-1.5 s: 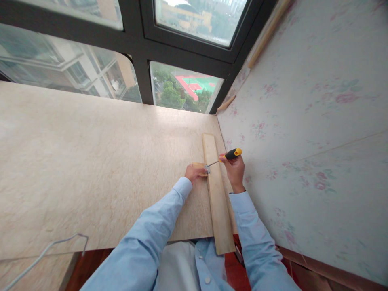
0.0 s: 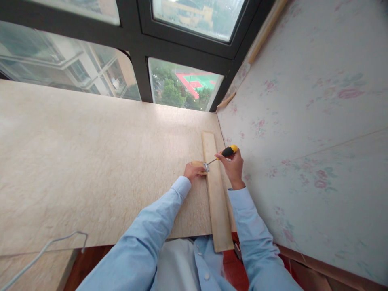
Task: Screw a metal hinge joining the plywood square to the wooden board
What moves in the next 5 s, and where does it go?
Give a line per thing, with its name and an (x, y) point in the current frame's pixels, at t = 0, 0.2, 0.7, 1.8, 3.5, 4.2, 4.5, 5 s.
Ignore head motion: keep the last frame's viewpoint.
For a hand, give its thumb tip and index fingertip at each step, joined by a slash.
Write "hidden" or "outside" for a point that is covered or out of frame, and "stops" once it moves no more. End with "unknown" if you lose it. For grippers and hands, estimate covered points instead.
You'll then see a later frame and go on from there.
black and yellow screwdriver: (224, 154) (228, 152) (226, 162) (229, 175) (227, 179) stops
small plywood square: (198, 167) (199, 166) hidden (199, 169) (213, 169) (207, 173) (196, 169) (194, 173)
right hand: (217, 154)/(226, 150) (220, 151)/(231, 150) (219, 162)/(224, 162) (228, 189)/(229, 178) (214, 181)/(219, 169) (204, 176)/(199, 169) (194, 177)/(189, 173) (197, 180)/(193, 174)

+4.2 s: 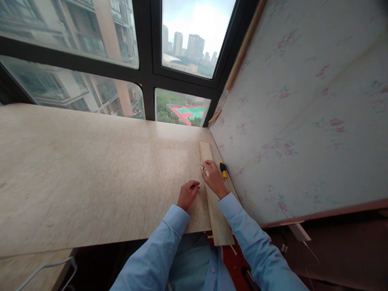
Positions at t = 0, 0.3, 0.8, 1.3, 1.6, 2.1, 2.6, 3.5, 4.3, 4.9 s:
small plywood square: (206, 166) (196, 164) (195, 169) stops
left hand: (198, 187)/(201, 185) (196, 188)/(200, 189) (195, 189)/(199, 189) (196, 187)/(199, 186) (196, 187)/(199, 186) (196, 188)/(199, 187) (195, 189)/(198, 188) (155, 184)/(157, 184) (160, 187)/(153, 178) (155, 183)/(157, 186)
right hand: (204, 170)/(199, 165) (195, 174)/(190, 171) (197, 177)/(194, 172) (207, 188)/(203, 177) (206, 190)/(203, 178) (207, 187)/(210, 176) (203, 185)/(208, 174) (173, 184)/(173, 189) (175, 184)/(174, 195) (174, 185)/(174, 195)

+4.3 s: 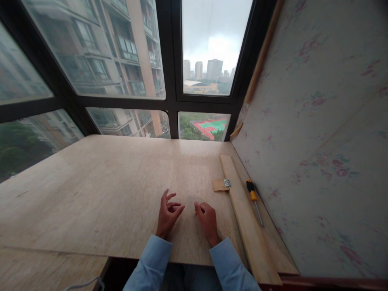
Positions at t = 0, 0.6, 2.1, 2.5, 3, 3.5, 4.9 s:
long wooden board: (242, 207) (242, 207) (242, 209) (232, 217) (205, 227) (196, 233) (195, 224)
small plywood square: (219, 185) (219, 185) (220, 184) (210, 190) (187, 195) (178, 197) (176, 195)
metal hinge: (227, 183) (227, 183) (227, 183) (218, 188) (194, 193) (184, 198) (185, 197)
left hand: (182, 205)/(175, 195) (177, 200)/(179, 203) (181, 205)/(181, 205) (180, 204)/(181, 205) (175, 200)/(176, 198) (171, 201)/(164, 195) (181, 196)/(177, 196)
right hand: (196, 202)/(196, 215) (196, 204)/(196, 215) (233, 199)/(236, 188) (224, 206)/(234, 190) (198, 213)/(209, 197) (188, 216)/(197, 199) (183, 193)/(185, 195)

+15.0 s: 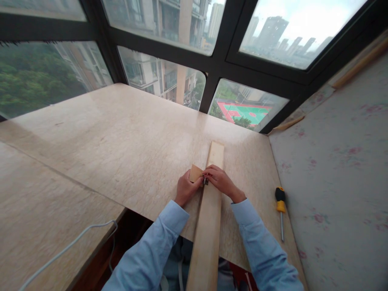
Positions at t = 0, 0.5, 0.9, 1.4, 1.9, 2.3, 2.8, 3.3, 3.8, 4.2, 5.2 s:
small metal screw: hidden hidden hidden hidden (192, 174) (159, 150) (138, 157) (114, 158) stops
left hand: (202, 178)/(197, 177) (202, 177)/(197, 177) (202, 177)/(197, 178) (202, 177)/(197, 178) (202, 178)/(197, 177) (202, 178)/(197, 178) (198, 181)/(197, 186) (200, 180)/(200, 182) (201, 177)/(199, 180) stops
right hand: (206, 174)/(201, 175) (207, 175)/(204, 176) (208, 176)/(204, 176) (206, 175)/(207, 177) (209, 173)/(205, 173) (178, 151)/(177, 151) (152, 158)/(149, 158) (170, 163)/(168, 162) (205, 184)/(205, 182) (203, 181)/(202, 182) (206, 180)/(205, 183)

